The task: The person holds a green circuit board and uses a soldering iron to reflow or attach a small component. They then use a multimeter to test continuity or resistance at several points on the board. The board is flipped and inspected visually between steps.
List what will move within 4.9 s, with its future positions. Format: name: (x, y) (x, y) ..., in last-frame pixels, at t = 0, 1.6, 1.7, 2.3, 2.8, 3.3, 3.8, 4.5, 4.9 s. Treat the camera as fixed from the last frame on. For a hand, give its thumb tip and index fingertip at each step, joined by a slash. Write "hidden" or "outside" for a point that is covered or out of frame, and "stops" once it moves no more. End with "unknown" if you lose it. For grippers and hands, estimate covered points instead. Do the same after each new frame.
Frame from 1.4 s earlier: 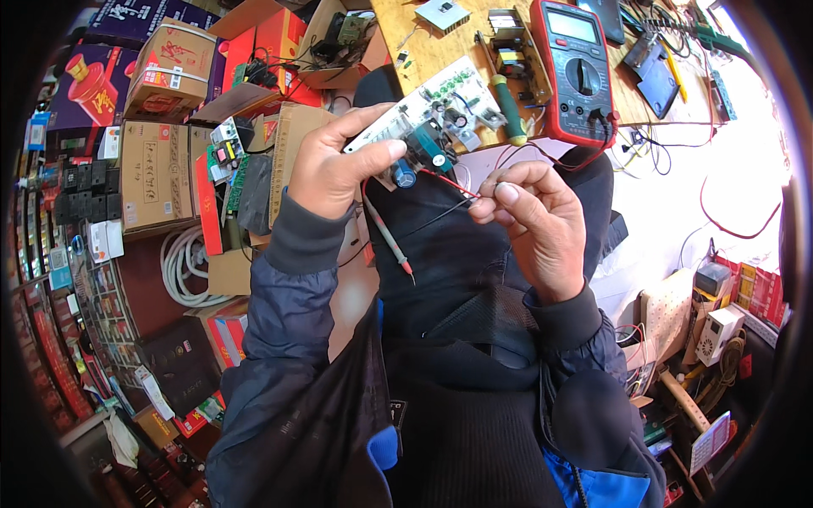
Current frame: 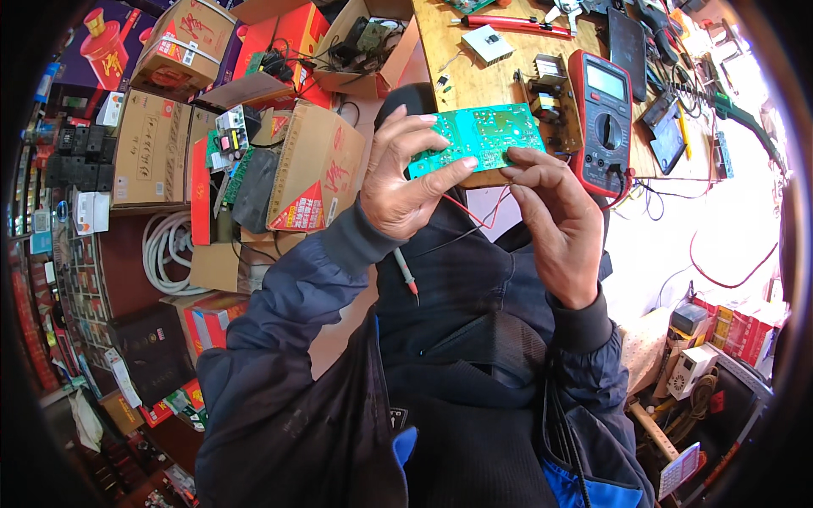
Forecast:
tiny electronic component: hidden hidden hidden hidden (478, 224) (483, 221) (494, 224) (496, 237) (492, 233)
left hand: (444, 176)/(474, 167) (462, 182)/(444, 116) (464, 182)/(446, 116) (470, 196)/(447, 112) (469, 228)/(463, 222) (474, 213)/(470, 217) (486, 228)/(477, 223) (488, 241)/(485, 234) (489, 234)/(481, 238)
right hand: (518, 190)/(516, 176) (495, 169)/(499, 163) (494, 168)/(499, 163) (514, 153)/(522, 150) (486, 230)/(482, 231) (491, 231)/(493, 222) (503, 226)/(492, 228) (505, 234)/(494, 236) (500, 240)/(496, 238)

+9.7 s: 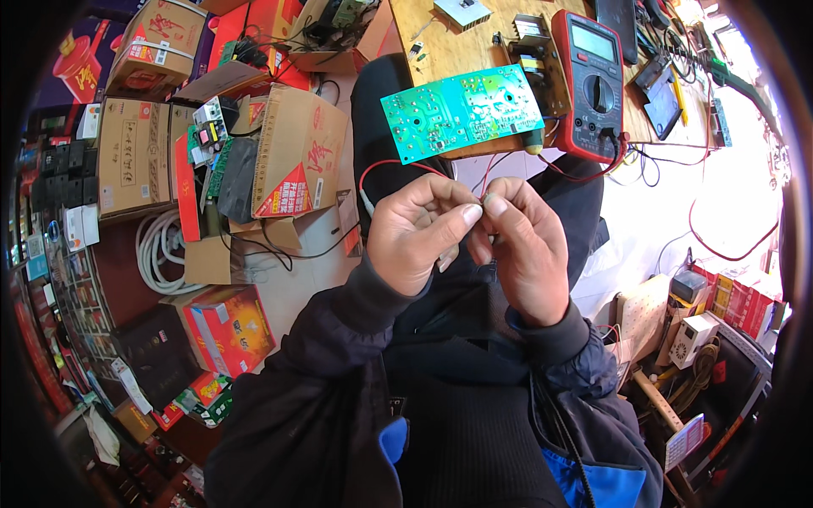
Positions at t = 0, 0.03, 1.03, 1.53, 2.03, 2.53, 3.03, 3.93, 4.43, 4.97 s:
tiny electronic component: (481, 203) (481, 202) (467, 156) (460, 134) (458, 131) hidden hidden hidden hidden hidden
left hand: (466, 208)/(471, 203) (468, 209)/(472, 203) (445, 203)/(451, 206) (381, 170)/(390, 167) (382, 165)/(390, 164) (383, 157)/(382, 140) (404, 147)/(394, 120) (416, 143)/(409, 118) (424, 139)/(418, 108) (426, 137)/(420, 108)
right hand: (496, 197)/(485, 206) (495, 198)/(485, 206) (483, 200)/(481, 180) (481, 139)/(477, 123) (480, 137)/(474, 120) (513, 162)/(513, 144) (465, 189)/(460, 150) (479, 146)/(488, 137) (476, 137)/(484, 129) (481, 136)/(487, 124)

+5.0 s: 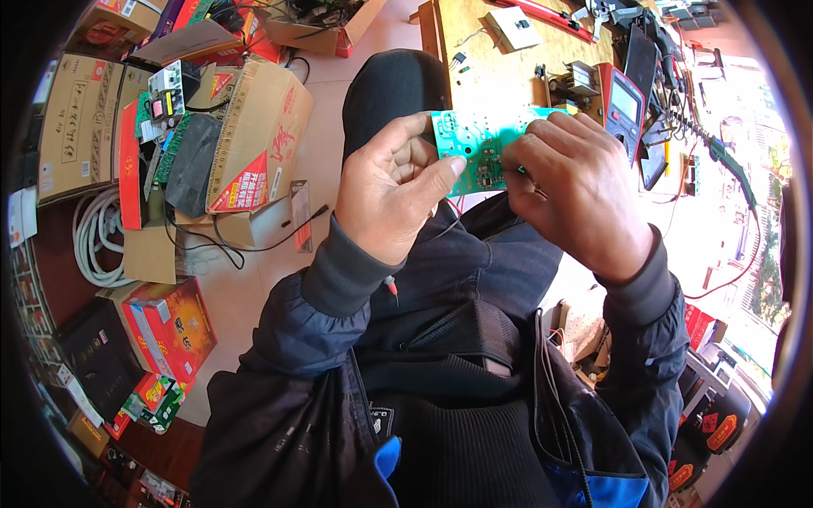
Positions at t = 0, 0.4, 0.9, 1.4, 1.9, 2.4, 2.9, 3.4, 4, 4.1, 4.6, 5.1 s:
right hand: (518, 176)/(531, 168) (523, 176)/(532, 164) (517, 222)/(511, 186) (507, 218)/(506, 178) (510, 215)/(508, 177) (514, 217)/(514, 177) (512, 225)/(511, 188) (513, 229)/(529, 186) (599, 248)/(610, 263) (612, 246)/(618, 265) (695, 209)/(692, 194) (725, 154)/(719, 144)

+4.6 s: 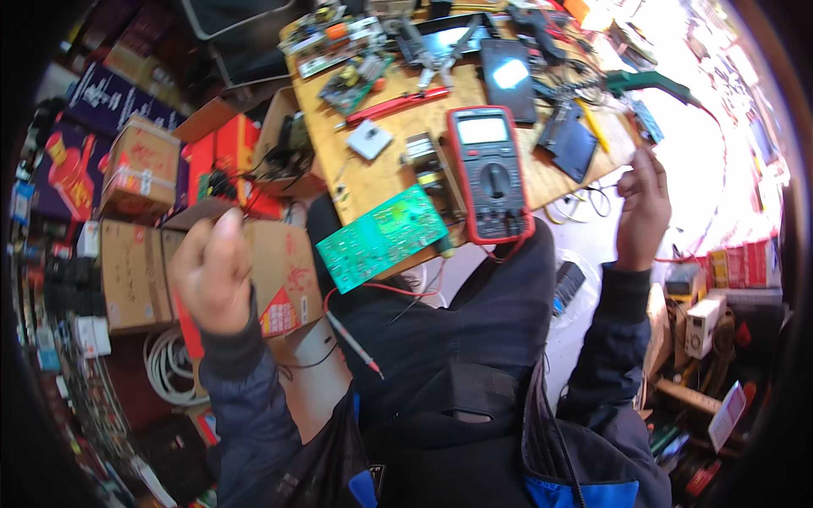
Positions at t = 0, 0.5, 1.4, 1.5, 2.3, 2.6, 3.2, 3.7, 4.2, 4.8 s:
green pistol-grip soldering iron: (635, 81) (641, 79) hidden hidden (497, 266) (495, 266) (493, 266) (492, 266) (492, 266) (520, 258)
short piece of solder wire: (344, 167) (344, 167) (317, 157) (313, 171) (370, 235) stops
left hand: (223, 218)/(222, 259) (328, 156)/(325, 154) (314, 162)/(314, 158) (303, 187)/(302, 179) (362, 238)/(354, 235) stops
right hand: (641, 161)/(636, 147) (642, 73)/(636, 69) unknown

